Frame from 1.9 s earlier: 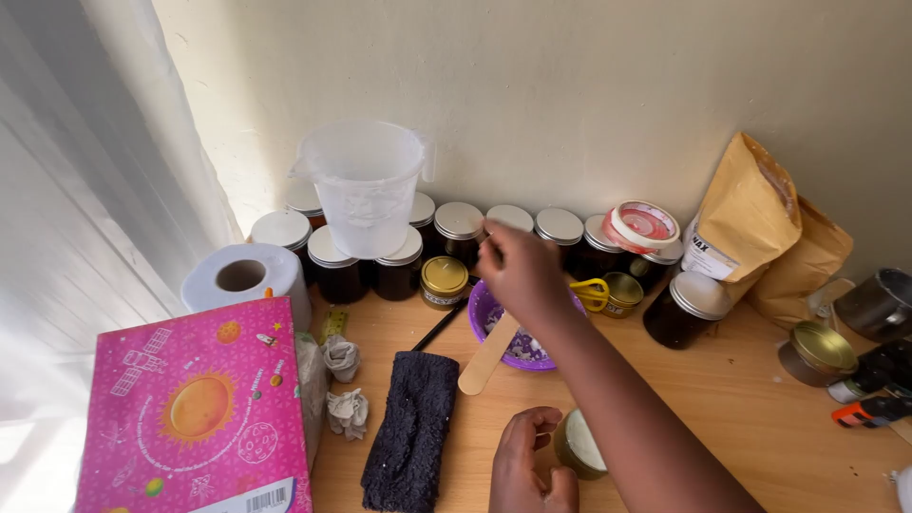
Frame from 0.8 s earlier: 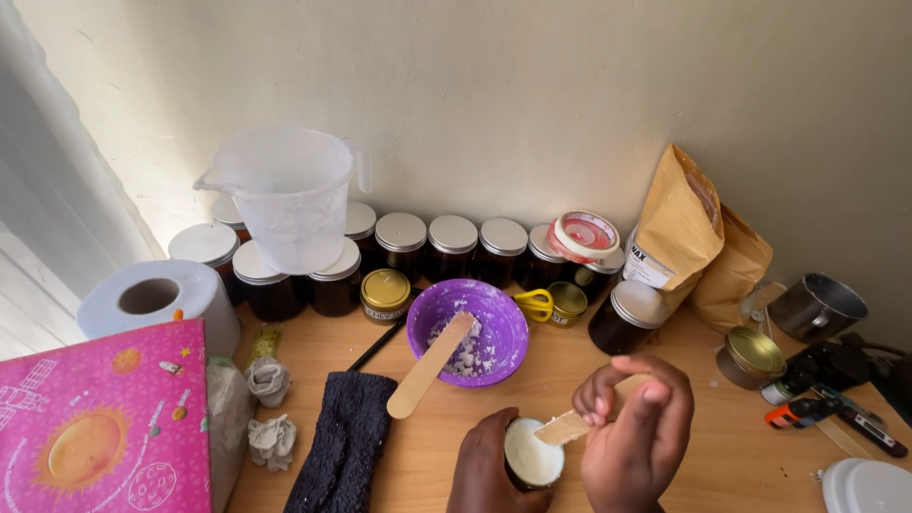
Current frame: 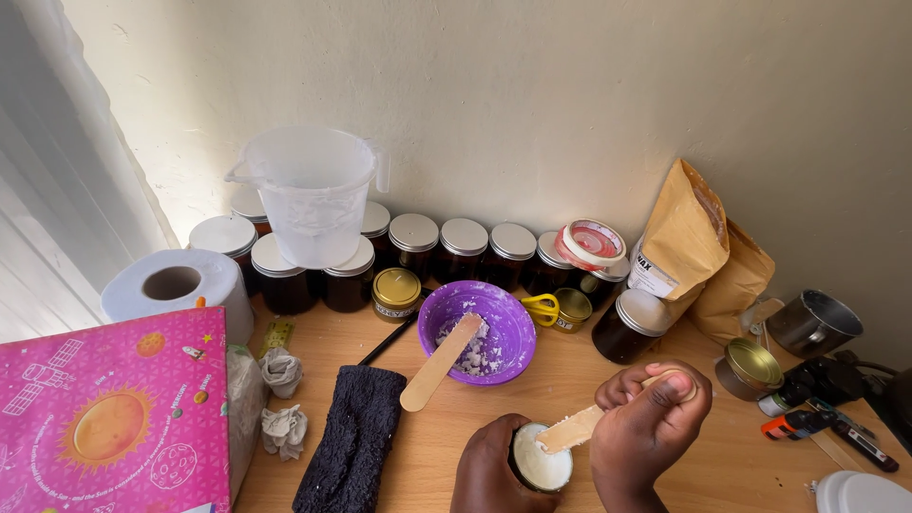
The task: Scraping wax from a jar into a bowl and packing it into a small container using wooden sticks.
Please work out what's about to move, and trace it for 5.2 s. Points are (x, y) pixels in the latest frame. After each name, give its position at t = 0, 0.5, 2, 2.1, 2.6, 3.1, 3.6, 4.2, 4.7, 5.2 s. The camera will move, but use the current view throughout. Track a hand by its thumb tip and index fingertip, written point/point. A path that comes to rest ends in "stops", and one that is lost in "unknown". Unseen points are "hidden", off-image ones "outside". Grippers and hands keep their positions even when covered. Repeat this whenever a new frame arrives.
pale wooden craft stick: (606, 410) (611, 410) (604, 414) (608, 412) (612, 416) (590, 429) (603, 418) (613, 422) (627, 417) (614, 433)
left hand: (558, 489)/(536, 433) (555, 492)/(537, 434) (556, 495)/(539, 439) (556, 499)/(535, 436) (546, 501)/(506, 382) (552, 498)/(537, 430) (562, 511)/(547, 438) (560, 500)/(535, 424) (562, 510)/(531, 430) (563, 502)/(537, 435)
right hand: (687, 376)/(656, 374) (690, 368)/(664, 368) (685, 371)/(653, 377) (689, 366)/(657, 373) (698, 364)/(654, 375) (633, 414)/(604, 413) (683, 365)/(657, 375) (696, 371)/(652, 384) (691, 358)/(655, 381) (650, 408)/(633, 420)

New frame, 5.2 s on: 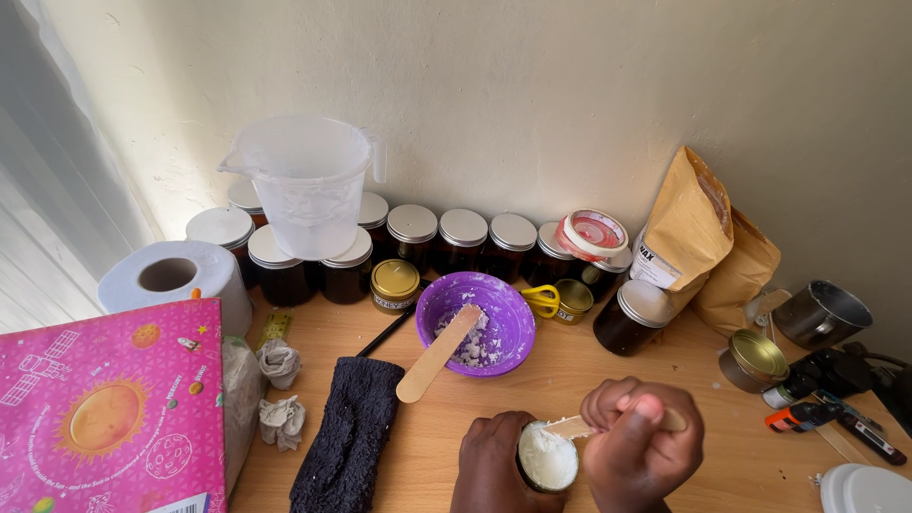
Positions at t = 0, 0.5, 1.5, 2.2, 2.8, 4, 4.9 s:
small gold tin of white wax: (547, 459) (550, 464) (546, 459) (550, 460) (549, 460) (553, 467) (562, 478)
pale wooden craft stick: (611, 423) (622, 410) (617, 419) (610, 407) (624, 414) (629, 411) (599, 416)
left hand: (562, 492)/(536, 425) (564, 503)/(539, 438) (561, 482)/(539, 437) (549, 507)/(541, 412) (562, 495)/(534, 418) (561, 503)/(548, 433) outside/(560, 433)
right hand: (647, 398)/(631, 410) (687, 360)/(658, 382) (656, 387)/(637, 404) (669, 338)/(658, 359) (668, 371)/(644, 396) (681, 356)/(648, 380) (653, 360)/(619, 380)

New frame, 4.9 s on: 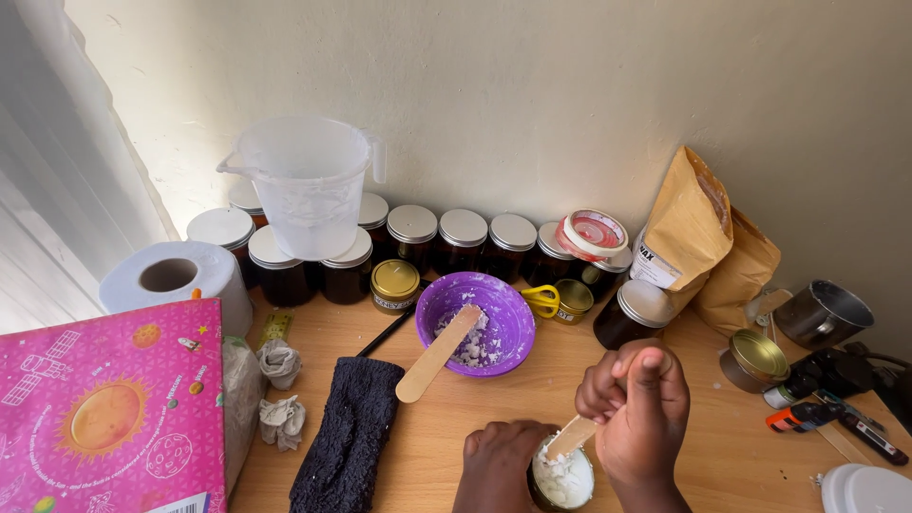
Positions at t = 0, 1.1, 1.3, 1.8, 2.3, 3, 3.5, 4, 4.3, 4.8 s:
pale wooden craft stick: (598, 413) (616, 416) (608, 418) (602, 410) (620, 415) (629, 413) (608, 419) (603, 407) (632, 409) (610, 417)
left hand: (556, 511)/(560, 432) (555, 503)/(559, 450) (553, 491)/(549, 472) (548, 488)/(535, 421) (562, 497)/(552, 445) (546, 512)/(553, 442) (549, 499)/(558, 452) outside/(550, 412) (537, 487)/(534, 399) (566, 500)/(558, 463)
right hand: (652, 357)/(619, 378) (667, 356)/(631, 379) (659, 364)/(622, 384) (650, 344)/(617, 372) (662, 364)/(633, 381) (679, 351)/(649, 370) (645, 362)/(619, 379) (662, 345)/(630, 370) (685, 346)/(656, 362) (648, 363)/(626, 376)

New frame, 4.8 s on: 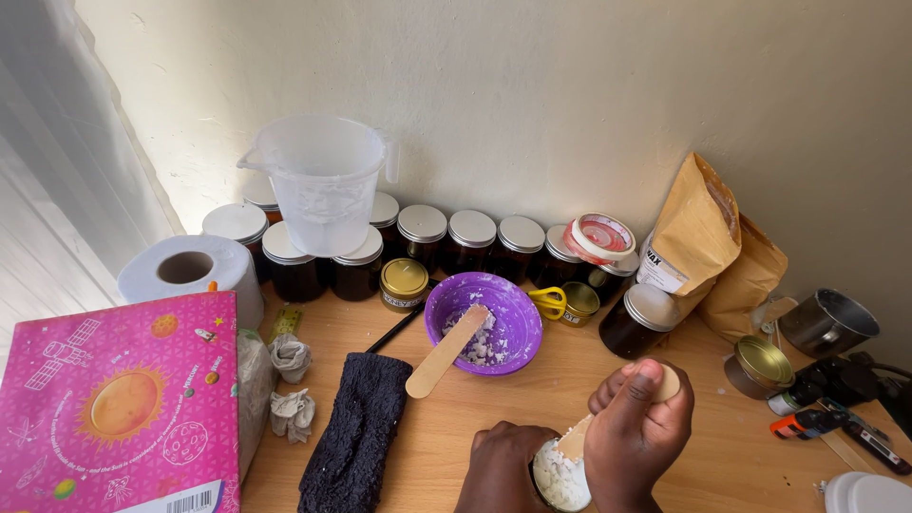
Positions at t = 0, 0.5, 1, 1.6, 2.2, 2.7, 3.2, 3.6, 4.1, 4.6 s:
small gold tin of white wax: (560, 476) (556, 463) (532, 443) (539, 447) (554, 463) (555, 475) (560, 476) (562, 474) (571, 410) (502, 285)
pale wooden craft stick: (616, 418) (606, 418) (590, 426) (604, 420) (620, 412) (603, 427) (618, 408) (612, 412) (691, 379) (584, 316)
left hand: (569, 500)/(562, 465) (560, 490)/(558, 438) (541, 450)/(527, 408) (540, 455)/(537, 408) (561, 492)/(555, 437) (566, 501)/(561, 460) (568, 508)/(566, 461) outside/(573, 446) (532, 424)/(571, 359) (487, 293)/(518, 257)
right hand: (654, 365)/(632, 378) (643, 372)/(629, 402) (614, 395)/(626, 426) (621, 390)/(633, 423) (661, 351)/(636, 383) (637, 391)/(612, 416) (674, 346)/(640, 378) (671, 337)/(644, 371) (763, 342)/(739, 384) (605, 315)/(591, 316)

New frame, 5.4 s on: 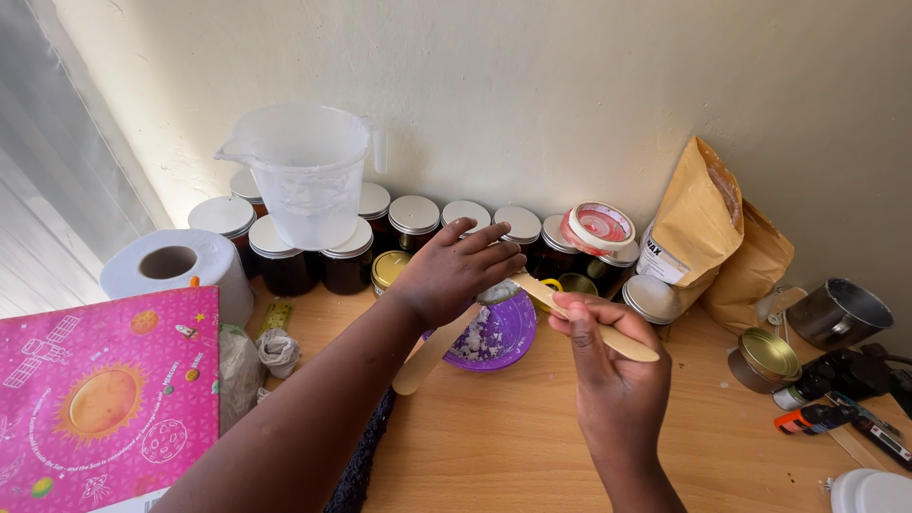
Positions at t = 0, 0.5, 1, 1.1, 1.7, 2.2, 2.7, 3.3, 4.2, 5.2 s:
small gold tin of white wax: (493, 282) (497, 265) (496, 250) (506, 242) (538, 442) stops
pale wooden craft stick: (581, 316) (588, 315) (557, 331) (561, 339) (585, 336) (544, 332) (557, 327) (543, 334) stops
tan wooden craft stick: (435, 351) (435, 351) (435, 351) (435, 351) (435, 351) (432, 345) (449, 345) (455, 351) stops
left hand: (475, 273)/(521, 260) (488, 266)/(528, 263) (472, 263)/(501, 216) (520, 262)/(498, 203) (561, 481)/(519, 401) (396, 349)/(443, 381) (414, 351)/(453, 364) (433, 343)/(459, 362) (450, 338)/(465, 339) (446, 337)/(470, 374)
right hand: (577, 309)/(565, 313) (622, 293)/(599, 299) (577, 321)/(563, 324) (572, 329)/(563, 332) (631, 324)/(604, 334) (546, 356)/(535, 334) (585, 344)/(577, 325) (570, 345)/(562, 324) (558, 345)/(550, 326) (557, 342)/(550, 331)

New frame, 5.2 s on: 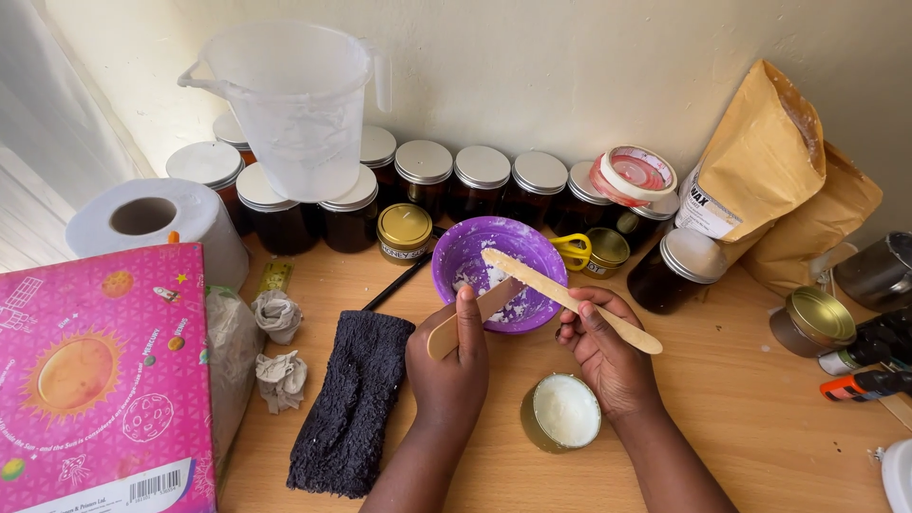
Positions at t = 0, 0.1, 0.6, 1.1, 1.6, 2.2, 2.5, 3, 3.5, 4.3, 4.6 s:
pale wooden craft stick: (571, 301) (573, 301) (570, 299) (570, 304) (595, 316) (579, 289) (570, 291) (597, 313) (571, 299) (589, 307) (601, 299)
tan wooden craft stick: (475, 315) (476, 318) (488, 326) (490, 328) (459, 316) (461, 310) (479, 315) (453, 310) (467, 314) (454, 315) (446, 305)
left hand: (461, 298)/(488, 339) (463, 297)/(487, 341) (481, 307)/(482, 351) (479, 312)/(499, 320) (435, 298)/(469, 298) (435, 295)/(470, 299) (452, 300)/(484, 312) (418, 295)/(464, 295) (437, 295)/(479, 296) (424, 298)/(469, 295) (408, 292)/(453, 285)
right hand: (584, 303)/(575, 291) (586, 303)/(576, 292) (588, 305)/(571, 298) (585, 306)/(569, 298) (609, 317)/(597, 317) (592, 300)/(581, 274) (591, 309)/(570, 288) (619, 335)/(600, 322) (586, 318)/(571, 300) (619, 308)/(599, 310) (633, 304)/(614, 304)

